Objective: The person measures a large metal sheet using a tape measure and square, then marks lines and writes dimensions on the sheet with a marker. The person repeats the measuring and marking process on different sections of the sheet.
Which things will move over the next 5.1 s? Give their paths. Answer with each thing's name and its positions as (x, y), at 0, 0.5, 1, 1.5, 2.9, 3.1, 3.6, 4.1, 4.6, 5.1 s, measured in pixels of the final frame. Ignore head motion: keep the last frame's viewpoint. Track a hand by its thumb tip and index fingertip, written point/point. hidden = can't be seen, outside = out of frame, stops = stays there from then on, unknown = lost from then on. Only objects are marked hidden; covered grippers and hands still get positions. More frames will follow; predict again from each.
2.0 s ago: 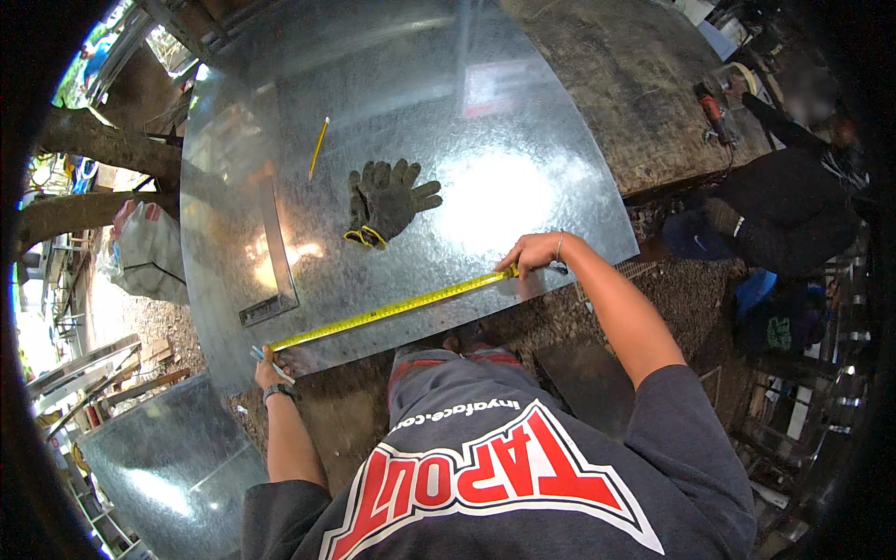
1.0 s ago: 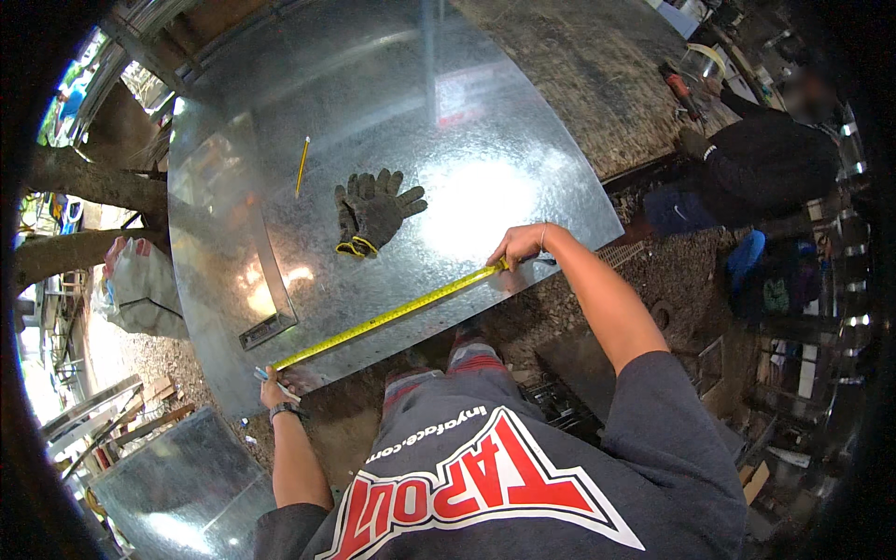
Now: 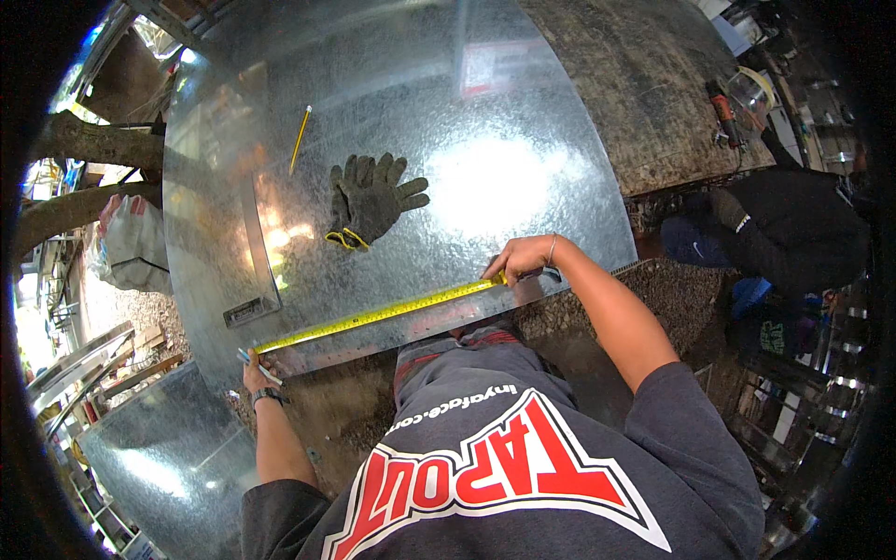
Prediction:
purple and yellow tape measure: (510, 277) (509, 276) (511, 275) (512, 273) (512, 272) (513, 272) (512, 273) (514, 272) (493, 269) (364, 289)
light blue and white pencil: (244, 356) (242, 356) (243, 355) (243, 354) (243, 354) (244, 353) (243, 353) (243, 355) (251, 351) (259, 346)
left hand: (250, 346)/(255, 356) (250, 346)/(254, 355) (249, 346)/(254, 355) (250, 345)/(254, 354) (249, 345)/(254, 354) (251, 345)/(255, 353) (250, 345)/(254, 353) (250, 346)/(254, 354) (258, 350)/(261, 356) (261, 332)/(267, 338)
right hand: (513, 287)/(486, 279) (512, 287)/(485, 278) (512, 287)/(485, 278) (513, 284)/(486, 277) (513, 282)/(485, 276) (514, 283)/(487, 278) (514, 283)/(486, 277) (512, 284)/(487, 278) (509, 273)/(493, 267) (364, 314)/(342, 280)

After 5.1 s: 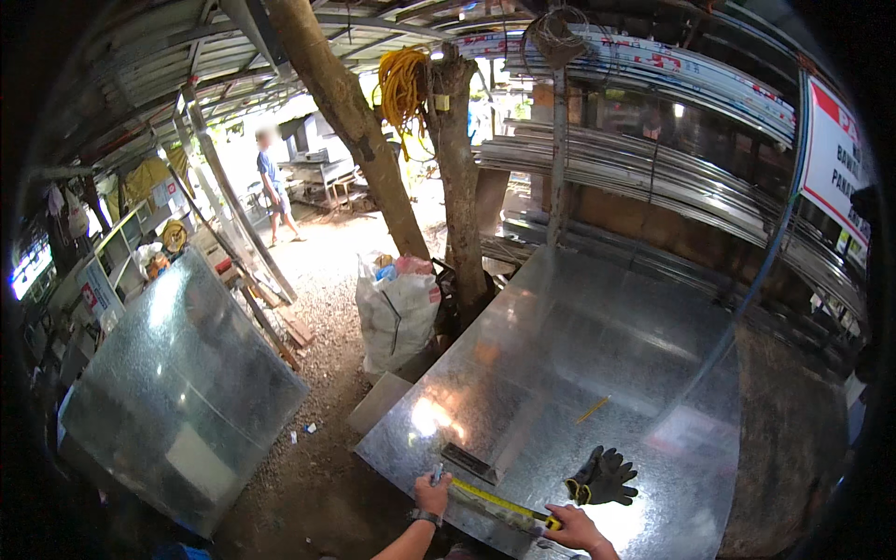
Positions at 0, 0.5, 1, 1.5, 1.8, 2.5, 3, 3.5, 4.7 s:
purple and yellow tape measure: (554, 524) (477, 494) (452, 517) (400, 543) (355, 549) hidden hidden hidden hidden
light blue and white pencil: (435, 477) hidden hidden hidden hidden hidden (247, 429) (374, 406) (424, 434)
white marker pen: hidden hidden (465, 494) hidden hidden hidden (270, 487) (250, 490) hidden
left hand: (451, 474)/(444, 480) (464, 487)/(478, 489) (455, 513)/(454, 499) (423, 548)/(407, 525) (348, 545)/(368, 534) (326, 512)/(335, 512) (282, 485)/(290, 486) (268, 488)/(274, 488) (287, 482)/(294, 485)
right hand: (546, 536)/(551, 508) (468, 503)/(470, 491) (487, 491)/(481, 479) (399, 512)/(396, 520) (350, 468)/(346, 475) (277, 486)/(279, 493) (247, 433)/(247, 440) (366, 418)/(374, 423) (415, 440)/(424, 448)

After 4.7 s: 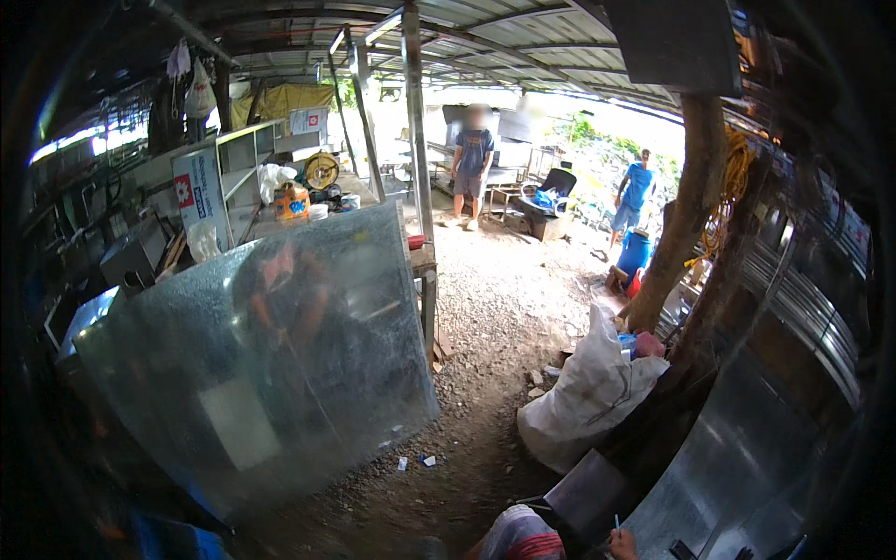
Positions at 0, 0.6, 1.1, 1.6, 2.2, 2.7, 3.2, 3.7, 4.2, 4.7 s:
purple and yellow tape measure: hidden hidden hidden (346, 507) hidden hidden hidden outside hidden outside
light blue and white pencil: (617, 525) (606, 522) (621, 509) (502, 482) (183, 276) (161, 422) (168, 496) outside outside outside
white marker pen: hidden hidden (409, 485) hidden hidden hidden hidden hidden hidden outside
left hand: (425, 554)/outside (406, 542)/(412, 552) (429, 492)/(432, 504) (347, 482)/(354, 492) outside outside outside outside unknown
right hand: (610, 531)/(608, 537) (604, 528)/(603, 535) (614, 514)/(612, 524) (426, 434)/(428, 434) (166, 309)/(143, 319) (130, 183)/(107, 172) (164, 507)/(175, 512) outside unknown

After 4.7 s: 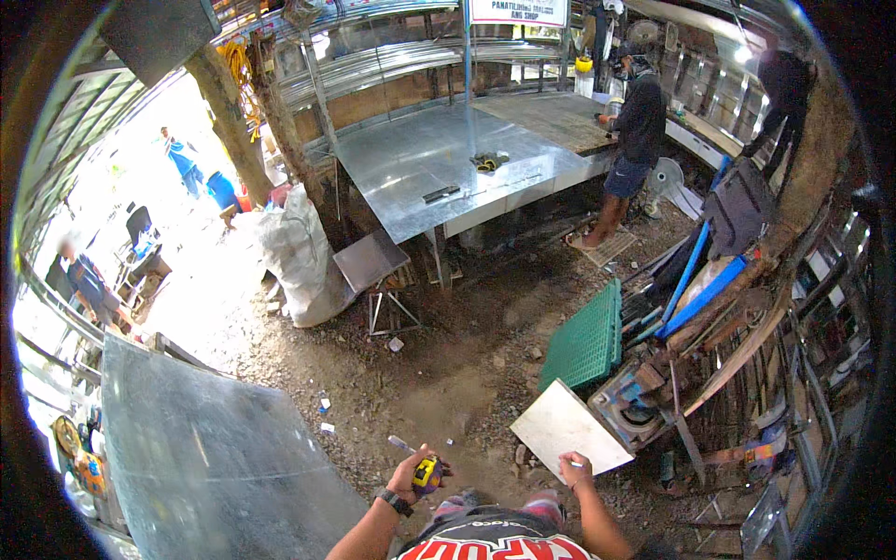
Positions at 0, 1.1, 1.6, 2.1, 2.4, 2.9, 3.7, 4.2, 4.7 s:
purple and yellow tape measure: (427, 473) (409, 242) (415, 182) stops
light blue and white pencil: (575, 463) (521, 224) (482, 174) (463, 170) stops
white marker pen: (405, 447) (395, 231) (418, 182) stops
left hand: (424, 445)/(439, 458) (405, 228)/(408, 238) (417, 184)/(414, 184) stops
right hand: (562, 462)/(561, 460) (515, 224)/(517, 226) (479, 180)/(480, 180) (458, 179)/(462, 177) stops

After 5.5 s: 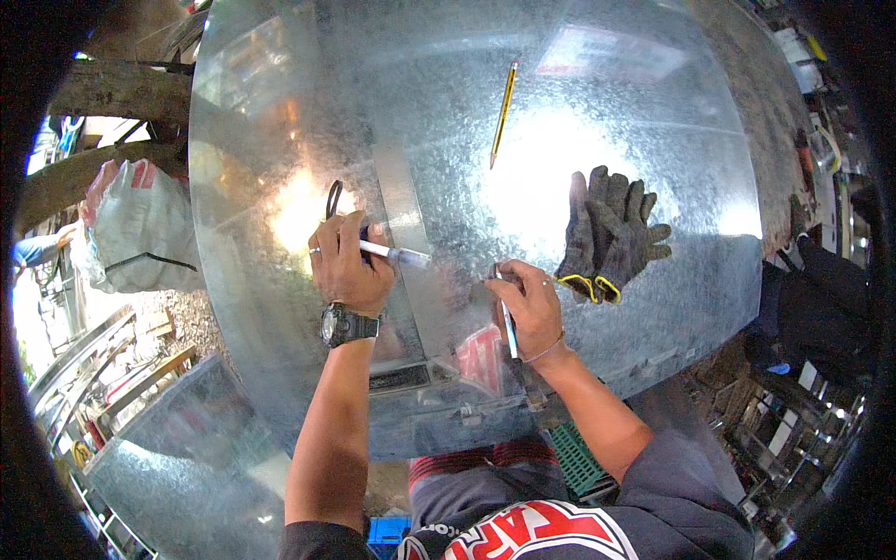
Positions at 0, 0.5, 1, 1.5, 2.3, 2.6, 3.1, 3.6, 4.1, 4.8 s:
purple and yellow tape measure: (361, 238) (355, 255) stops
light blue and white pencil: (507, 315) (468, 310) stops
white marker pen: (388, 253) (491, 308) (506, 367) (661, 338) (533, 306) (535, 313) (539, 309) (565, 303) (552, 302) (549, 302)
left hand: (371, 231)/(359, 217) (452, 336)/(456, 300) (448, 386)/(451, 371) (307, 318)/(316, 316) (296, 197)/(282, 206) stops
right hand: (505, 297)/(495, 279) (470, 320)/(466, 299) (508, 384)/(487, 373) (622, 301)/(628, 301) (508, 276)/(525, 296) (510, 281)/(528, 301) (514, 273)/(530, 295) (536, 264)/(544, 280) (526, 265)/(534, 276) (523, 267)/(533, 280)

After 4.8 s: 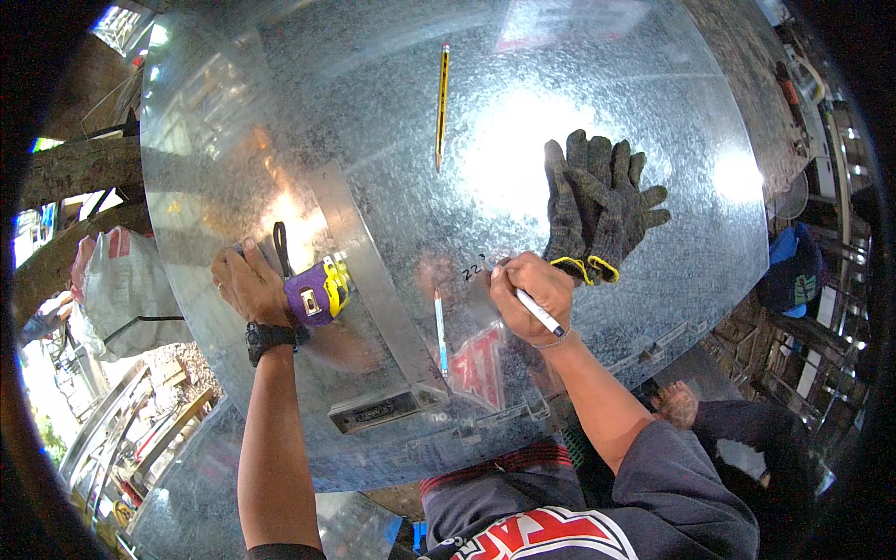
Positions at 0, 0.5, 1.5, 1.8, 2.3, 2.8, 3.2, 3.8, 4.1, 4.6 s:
white marker pen: (533, 305) (545, 305) (551, 296) (597, 262) (566, 292) (558, 301) stops
pair of dark work gloves with yellow cuffs: (601, 206) (601, 206) (601, 206) (626, 178) stops
right hand: (498, 271)/(511, 284) (510, 269)/(527, 291) (521, 263)/(537, 284) (571, 234)/(578, 242) (530, 260)/(545, 279) (522, 266)/(543, 288) (523, 265)/(542, 288) (527, 262)/(546, 288) (528, 262)/(546, 287) (534, 257)/(551, 286)

